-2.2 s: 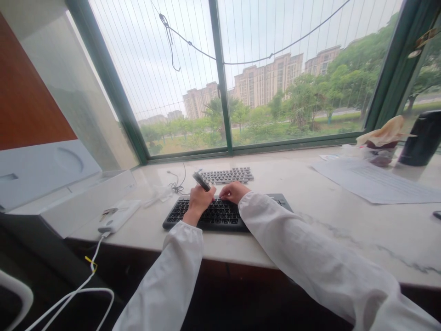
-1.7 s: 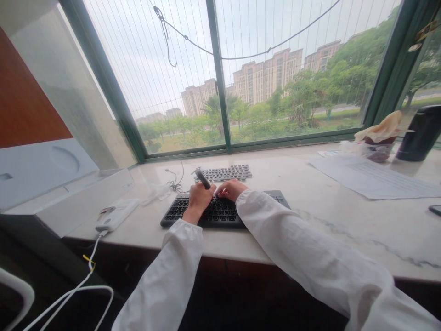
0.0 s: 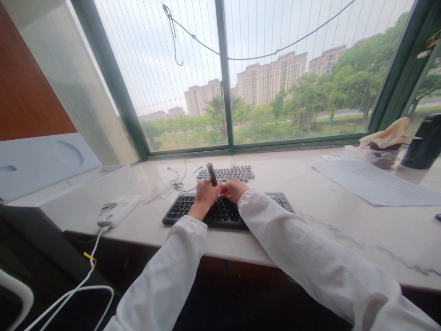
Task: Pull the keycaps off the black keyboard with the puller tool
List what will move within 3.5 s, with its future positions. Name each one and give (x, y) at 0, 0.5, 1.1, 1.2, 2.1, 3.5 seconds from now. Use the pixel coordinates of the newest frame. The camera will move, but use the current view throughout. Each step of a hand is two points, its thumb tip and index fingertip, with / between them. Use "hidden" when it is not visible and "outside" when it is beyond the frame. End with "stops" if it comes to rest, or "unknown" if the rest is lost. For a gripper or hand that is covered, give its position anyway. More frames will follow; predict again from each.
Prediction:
dark gray keycap puller tool: (212, 176) (210, 180) (207, 186) (206, 186) (201, 181) (217, 176)
left hand: (218, 183)/(218, 187) (217, 185)/(216, 190) (216, 190)/(213, 195) (216, 190)/(213, 195) (214, 188)/(215, 194) (222, 181)/(220, 188)

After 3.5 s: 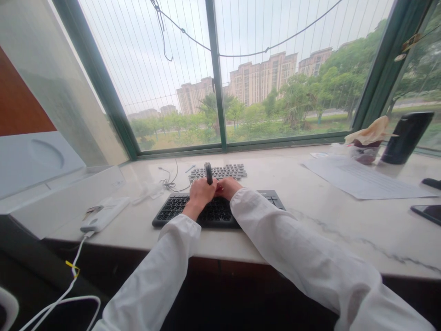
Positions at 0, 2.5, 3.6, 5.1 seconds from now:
dark gray keycap puller tool: (209, 175) (198, 168) (212, 171) (216, 158)
left hand: (214, 180)/(212, 187) (207, 166)/(208, 175) (218, 174)/(215, 175) (219, 166)/(217, 164)
right hand: (215, 196)/(213, 195) (212, 197)/(214, 195) (223, 177)/(221, 170) (223, 194)/(218, 190)

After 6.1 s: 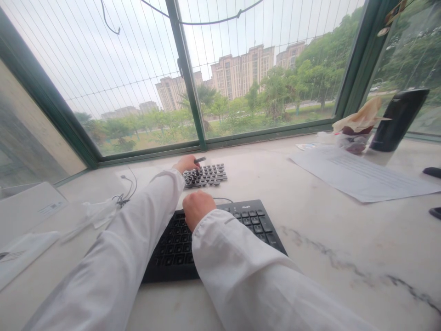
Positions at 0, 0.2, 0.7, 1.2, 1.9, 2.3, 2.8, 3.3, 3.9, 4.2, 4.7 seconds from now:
dark gray keycap puller tool: (198, 161) (199, 160) (196, 158) (173, 146) (130, 177) (120, 172) (123, 173) (149, 181) (149, 186) stops
left hand: (200, 170)/(199, 168) (200, 170)/(199, 167) (196, 167)/(193, 164) (182, 148)/(176, 159) (136, 158)/(140, 177) (128, 157)/(137, 176) (140, 169)/(132, 179) (161, 176)/(154, 183) (164, 188)/(157, 195) (164, 187)/(159, 192) (165, 189)/(157, 197)
right hand: (191, 210)/(188, 208) (191, 210)/(188, 208) (191, 210)/(189, 207) (193, 205)/(192, 204) (158, 199)/(162, 213) (157, 199)/(161, 213) (169, 209)/(175, 210) (169, 219)/(171, 217) (174, 216)/(175, 218) stops

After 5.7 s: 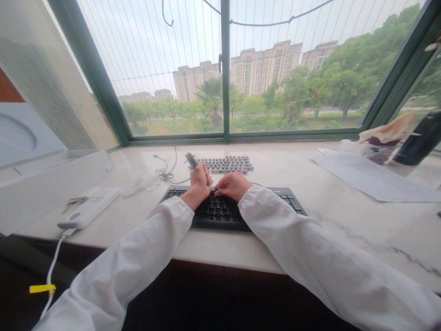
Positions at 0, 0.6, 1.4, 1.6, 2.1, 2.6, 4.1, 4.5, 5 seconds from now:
dark gray keycap puller tool: (193, 163) (191, 163) (188, 166) (186, 168) (185, 168) (183, 171) (187, 170) (183, 171) (187, 165)

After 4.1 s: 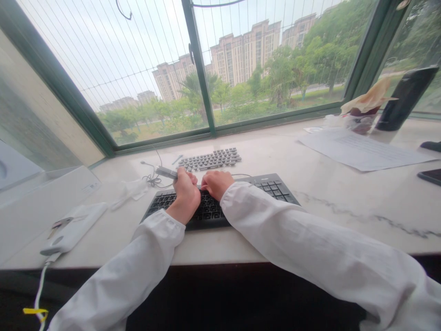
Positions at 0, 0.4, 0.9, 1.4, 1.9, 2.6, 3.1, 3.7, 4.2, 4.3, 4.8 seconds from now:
dark gray keycap puller tool: (168, 174) (165, 175) (168, 168) (174, 165) (177, 164) (170, 167) (167, 172) (170, 169) (167, 172) stops

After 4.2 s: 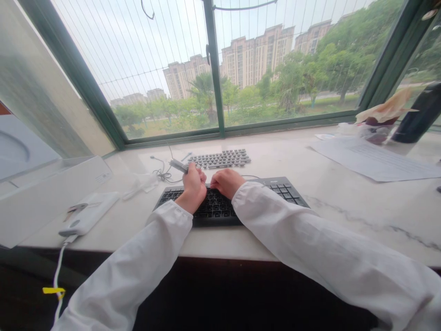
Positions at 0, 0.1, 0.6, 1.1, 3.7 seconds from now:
dark gray keycap puller tool: (181, 166) (180, 166) (180, 167) (180, 167) (197, 157)
left hand: (196, 162)/(192, 170) (196, 162)/(192, 171) (195, 163)/(192, 171) (196, 163)/(192, 171) (209, 161)/(203, 169)

